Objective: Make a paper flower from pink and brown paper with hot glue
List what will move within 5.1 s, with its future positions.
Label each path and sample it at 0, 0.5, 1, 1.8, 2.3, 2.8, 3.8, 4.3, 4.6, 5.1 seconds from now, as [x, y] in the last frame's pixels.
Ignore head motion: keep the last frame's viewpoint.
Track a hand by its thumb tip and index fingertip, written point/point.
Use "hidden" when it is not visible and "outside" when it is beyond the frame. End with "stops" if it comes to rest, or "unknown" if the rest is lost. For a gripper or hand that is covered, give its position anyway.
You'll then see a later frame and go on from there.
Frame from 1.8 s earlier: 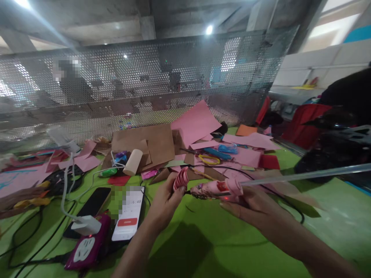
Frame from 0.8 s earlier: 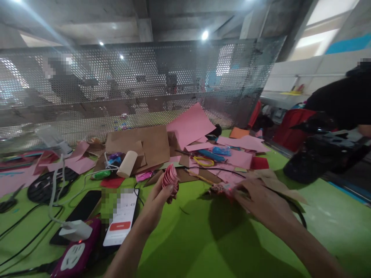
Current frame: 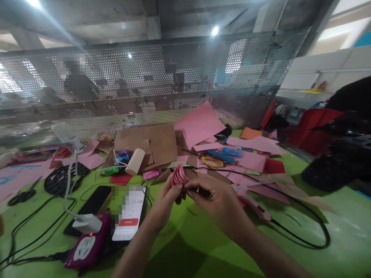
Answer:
left hand: [183, 182]/[184, 174] [185, 183]/[186, 175] [185, 182]/[187, 172] [187, 181]/[191, 182] [186, 181]/[188, 188] [186, 180]/[187, 190] [189, 184]/[189, 192] stops
right hand: [191, 190]/[184, 189] [189, 189]/[184, 192] [189, 190]/[185, 194] [193, 199]/[188, 200] [190, 190]/[187, 193] [191, 192]/[191, 198] [189, 201]/[189, 206] [187, 205]/[187, 201] stops

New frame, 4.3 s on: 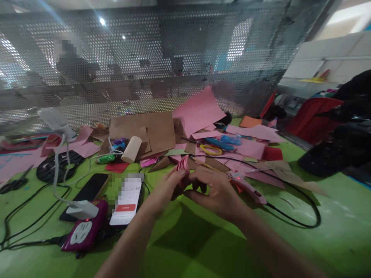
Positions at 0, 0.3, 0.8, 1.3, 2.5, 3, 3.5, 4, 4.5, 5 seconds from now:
pink and brown paper flower cone: [183, 169] [183, 169] [184, 169] [184, 169] [185, 175] [185, 177] [185, 177] [185, 173] [183, 173] [180, 171]
left hand: [186, 169]/[185, 180] [187, 169]/[185, 179] [187, 169]/[185, 180] [189, 166]/[183, 180] [187, 167]/[183, 183] [185, 164]/[184, 183] [185, 166]/[183, 182] [188, 167]/[183, 182] [185, 164]/[189, 178] [180, 161]/[189, 171]
right hand: [186, 190]/[186, 187] [185, 189]/[186, 190] [186, 189]/[186, 188] [190, 181]/[187, 182] [192, 186]/[191, 190] stops

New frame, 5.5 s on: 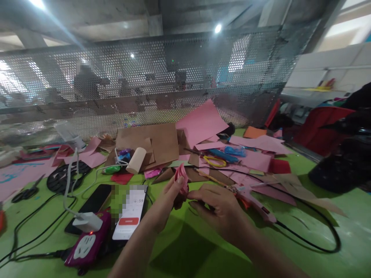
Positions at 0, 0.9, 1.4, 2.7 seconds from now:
left hand: [183, 175]/[190, 181] [187, 184]/[185, 177] [189, 194]/[189, 185] [198, 196]/[196, 188]
right hand: [193, 201]/[183, 201] [205, 184]/[205, 189] stops

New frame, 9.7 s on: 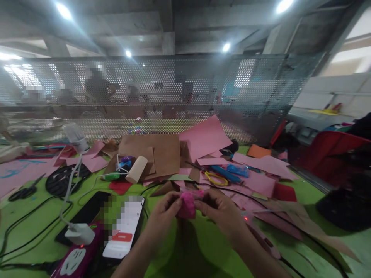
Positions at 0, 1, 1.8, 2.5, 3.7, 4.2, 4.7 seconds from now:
small magenta plastic packet: [187, 205] [189, 219] [189, 220] [183, 211] [189, 216] [192, 221] [193, 220]
left hand: [185, 198]/[186, 198] [190, 215]/[192, 218] [192, 219]/[191, 221] [186, 208]/[184, 211] [189, 207]/[186, 211] [190, 209]/[189, 211] [190, 212]/[189, 213]
right hand: [192, 202]/[193, 202] [197, 212]/[196, 214] [195, 218]/[197, 217] [196, 209]/[195, 200] [191, 212]/[191, 210] [194, 211]/[194, 213] [194, 209]/[194, 210]

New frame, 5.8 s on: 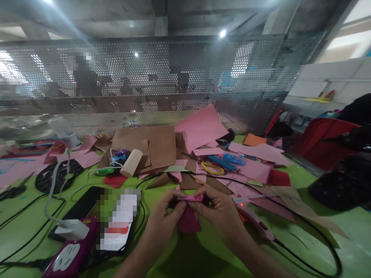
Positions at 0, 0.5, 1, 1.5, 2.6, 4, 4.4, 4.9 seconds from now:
left hand: [187, 201]/[187, 202] [186, 199]/[183, 200] [184, 197]/[182, 198] [181, 195]/[183, 196] [190, 200]/[187, 201] [187, 197]/[183, 200] [181, 191]/[175, 193] [184, 196]/[182, 195]
right hand: [190, 201]/[193, 203] [189, 199]/[190, 198] [187, 202]/[189, 196] [190, 197]/[195, 200] [190, 205]/[188, 199] [189, 200]/[191, 198] stops

